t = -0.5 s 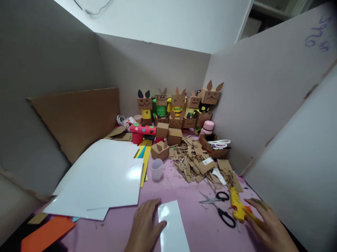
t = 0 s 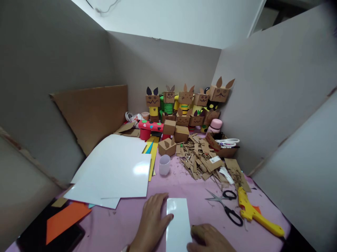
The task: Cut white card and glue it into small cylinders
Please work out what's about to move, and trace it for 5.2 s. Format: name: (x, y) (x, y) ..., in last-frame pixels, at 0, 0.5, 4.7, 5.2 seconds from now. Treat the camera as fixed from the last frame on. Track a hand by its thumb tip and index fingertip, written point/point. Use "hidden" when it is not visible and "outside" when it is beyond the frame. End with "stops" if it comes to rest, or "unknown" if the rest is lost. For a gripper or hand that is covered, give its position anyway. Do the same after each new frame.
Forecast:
small glossy white card piece: (178, 225) (179, 225) (181, 241) (182, 239)
left hand: (168, 214)/(169, 196) (165, 235)/(169, 211) unknown

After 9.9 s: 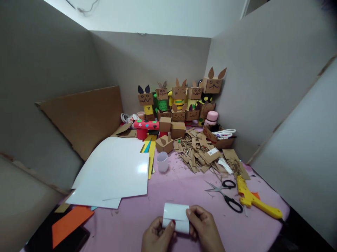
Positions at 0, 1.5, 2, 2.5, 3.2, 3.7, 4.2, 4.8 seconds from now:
left hand: (176, 220)/(173, 228) (169, 218)/(175, 230) unknown
right hand: (186, 207)/(185, 218) (186, 207)/(185, 216) (186, 208)/(184, 224) (182, 217)/(181, 227) (183, 216)/(183, 225) (185, 213)/(186, 224) (185, 214)/(183, 224) (184, 216)/(184, 226)

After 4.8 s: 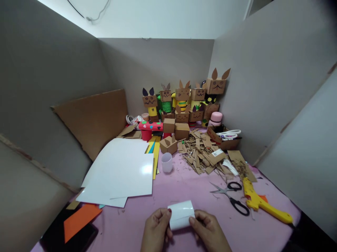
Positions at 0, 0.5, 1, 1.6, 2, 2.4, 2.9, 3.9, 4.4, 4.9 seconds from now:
small glossy white card piece: (181, 215) (181, 216) (181, 217) (180, 215) (180, 213) (180, 209) (183, 210) (183, 210) (182, 206) (186, 214)
left hand: (172, 208)/(172, 221) (172, 207)/(169, 225) (172, 207)/(169, 225) (181, 217)/(184, 219) (182, 218)/(183, 215) (187, 215)/(182, 210) (183, 212)/(185, 211) (186, 217)/(183, 214) unknown
right hand: (189, 216)/(189, 226) (190, 216)/(189, 225) (189, 216)/(188, 226) (189, 217)/(189, 226) (191, 213)/(193, 227) (189, 218)/(188, 226) (196, 219)/(191, 220) (189, 219)/(186, 224) (195, 209)/(188, 213) (197, 207)/(191, 205)

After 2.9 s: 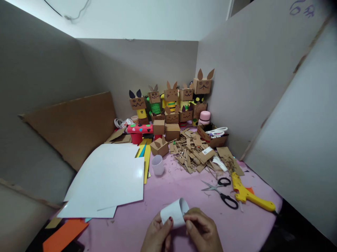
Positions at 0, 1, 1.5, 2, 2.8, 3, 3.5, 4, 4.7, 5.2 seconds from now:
small glossy white card piece: (174, 213) (174, 214) (174, 209) (177, 218) (176, 212) (177, 212) (178, 214) (179, 217) (186, 205) (185, 207)
right hand: (187, 221)/(182, 223) (180, 222)/(178, 227) (186, 211)/(181, 216) (189, 209)/(183, 207) (188, 208)/(183, 206) (190, 209)/(183, 205) (190, 210)/(184, 204) (185, 225)/(183, 212) (197, 202)/(190, 198) (190, 209)/(185, 204)

